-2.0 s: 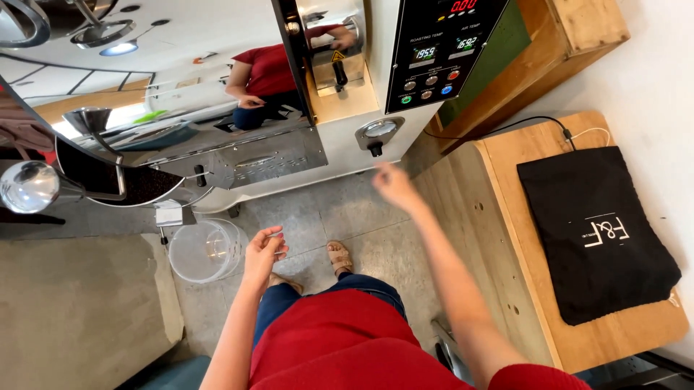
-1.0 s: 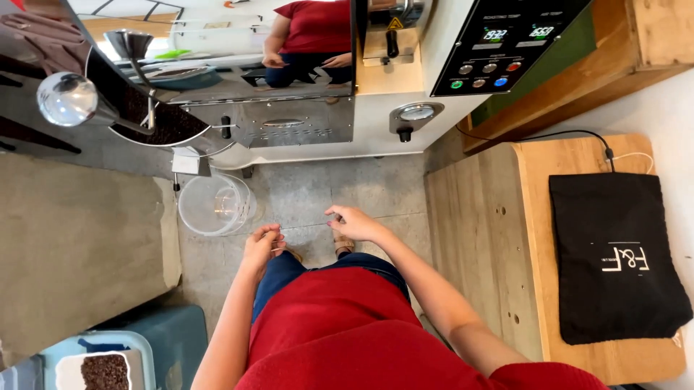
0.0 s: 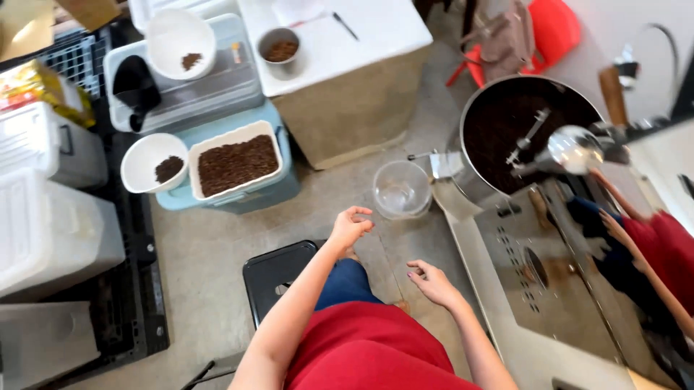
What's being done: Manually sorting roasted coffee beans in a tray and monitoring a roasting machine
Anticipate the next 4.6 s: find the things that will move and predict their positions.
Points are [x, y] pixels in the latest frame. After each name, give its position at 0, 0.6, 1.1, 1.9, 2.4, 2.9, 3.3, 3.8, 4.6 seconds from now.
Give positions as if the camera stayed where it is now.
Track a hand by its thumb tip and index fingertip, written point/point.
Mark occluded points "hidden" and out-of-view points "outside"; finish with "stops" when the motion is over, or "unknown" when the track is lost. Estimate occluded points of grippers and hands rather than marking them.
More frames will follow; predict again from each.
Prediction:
left hand: [370, 227]/[370, 213] [307, 173]/[311, 164] [291, 148]/[290, 138] [318, 103]/[326, 96] [332, 91]/[346, 93] [405, 160]/[416, 164] [365, 175]/[374, 170] [281, 173]/[284, 166] [238, 185]/[243, 187]
right hand: [410, 275]/[406, 266] [330, 178]/[329, 176] [305, 130]/[306, 133] [342, 99]/[341, 102] [371, 118]/[373, 120] [402, 184]/[408, 180] [390, 198]/[390, 184] [293, 146]/[281, 144] [250, 173]/[255, 177]

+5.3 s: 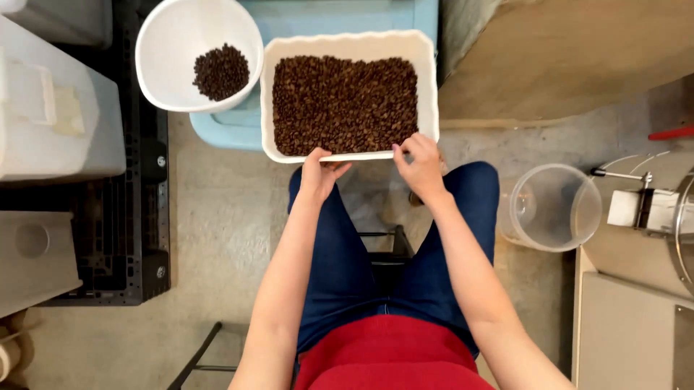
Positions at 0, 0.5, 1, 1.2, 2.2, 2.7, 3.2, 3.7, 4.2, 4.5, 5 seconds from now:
white rectangular tray of roasted coffee beans: [348, 97] [354, 116] [353, 132] [353, 134] [357, 136] [358, 136] stops
left hand: [332, 154]/[327, 150] [341, 176]/[338, 173] [335, 193]/[337, 184] [334, 192]/[337, 182] [336, 198]/[336, 194] [336, 198]/[335, 191] stops
right hand: [394, 144]/[404, 158] [396, 155]/[403, 163] [356, 115]/[354, 108] [355, 116]/[355, 107] [339, 99]/[340, 97] [346, 98]/[345, 97] [330, 91]/[332, 88] [332, 92]/[332, 96] [329, 118]/[322, 120] [318, 119]/[319, 116] [324, 119]/[319, 124]

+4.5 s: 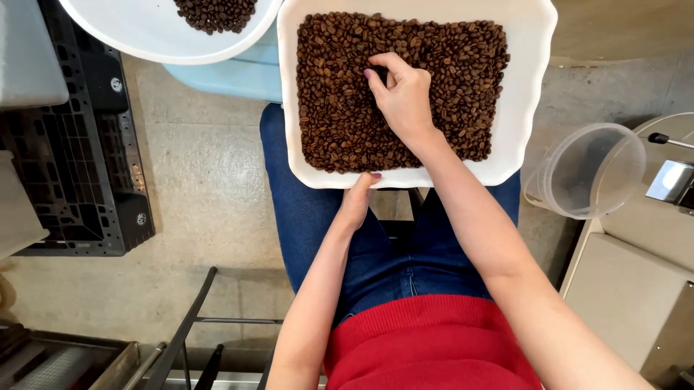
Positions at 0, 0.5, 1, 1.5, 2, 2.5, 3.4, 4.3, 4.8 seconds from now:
right hand: [367, 71]/[367, 65] [379, 75]/[372, 84] [370, 67]/[366, 68] [325, 63]/[321, 48] [375, 54]/[364, 52] [344, 60]/[344, 66] [352, 76]/[344, 90] [311, 85]/[311, 87] [414, 110]/[409, 121]

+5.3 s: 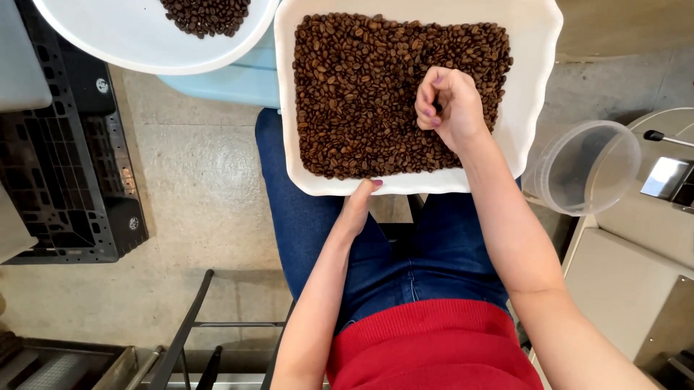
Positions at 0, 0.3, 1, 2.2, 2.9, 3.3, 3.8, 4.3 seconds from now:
right hand: [432, 87]/[434, 101] [418, 76]/[415, 78] [434, 88]/[423, 98] [398, 89]/[398, 82] [432, 94]/[416, 100] [417, 97]/[411, 97] [399, 74]/[389, 79] [389, 62]/[389, 70]

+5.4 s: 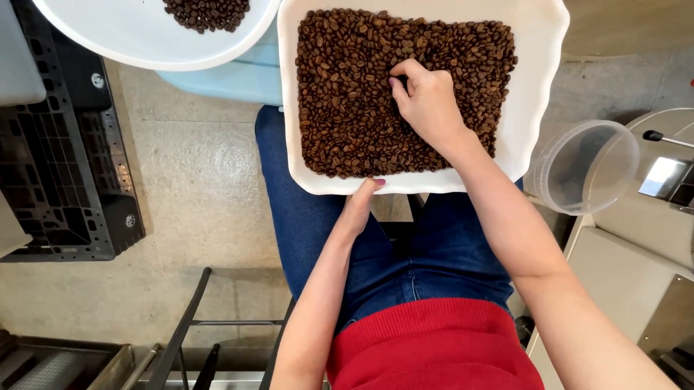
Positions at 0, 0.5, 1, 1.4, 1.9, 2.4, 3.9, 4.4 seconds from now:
right hand: [392, 81]/[392, 78] [388, 71]/[377, 87] [335, 69]/[332, 65] [380, 60]/[383, 69] [362, 112]/[350, 105] [363, 103]/[356, 102] [376, 105]/[365, 100] [369, 100]/[364, 99]

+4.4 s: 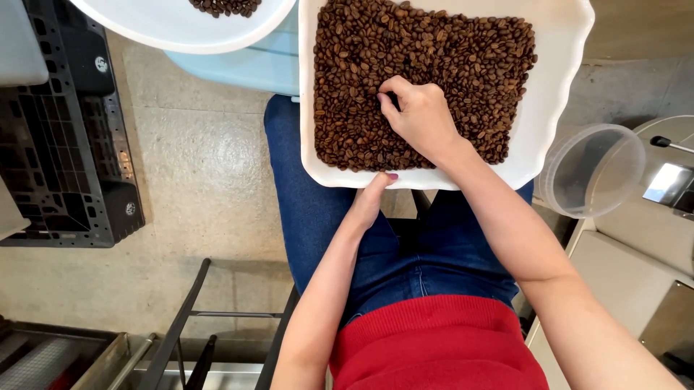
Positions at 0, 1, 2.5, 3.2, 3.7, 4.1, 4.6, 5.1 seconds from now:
small handful of coffee beans: hidden [432, 114] hidden hidden outside hidden hidden hidden
left hand: [396, 178]/[389, 156] [392, 174]/[389, 162] [393, 177]/[386, 153] [394, 176]/[387, 153] [387, 169]/[383, 150] [389, 168]/[387, 149] [381, 169]/[384, 150] [383, 170]/[387, 152]
right hand: [385, 94]/[379, 92] [425, 109]/[425, 113] [451, 117]/[444, 128] [424, 124]/[418, 126] outside unknown

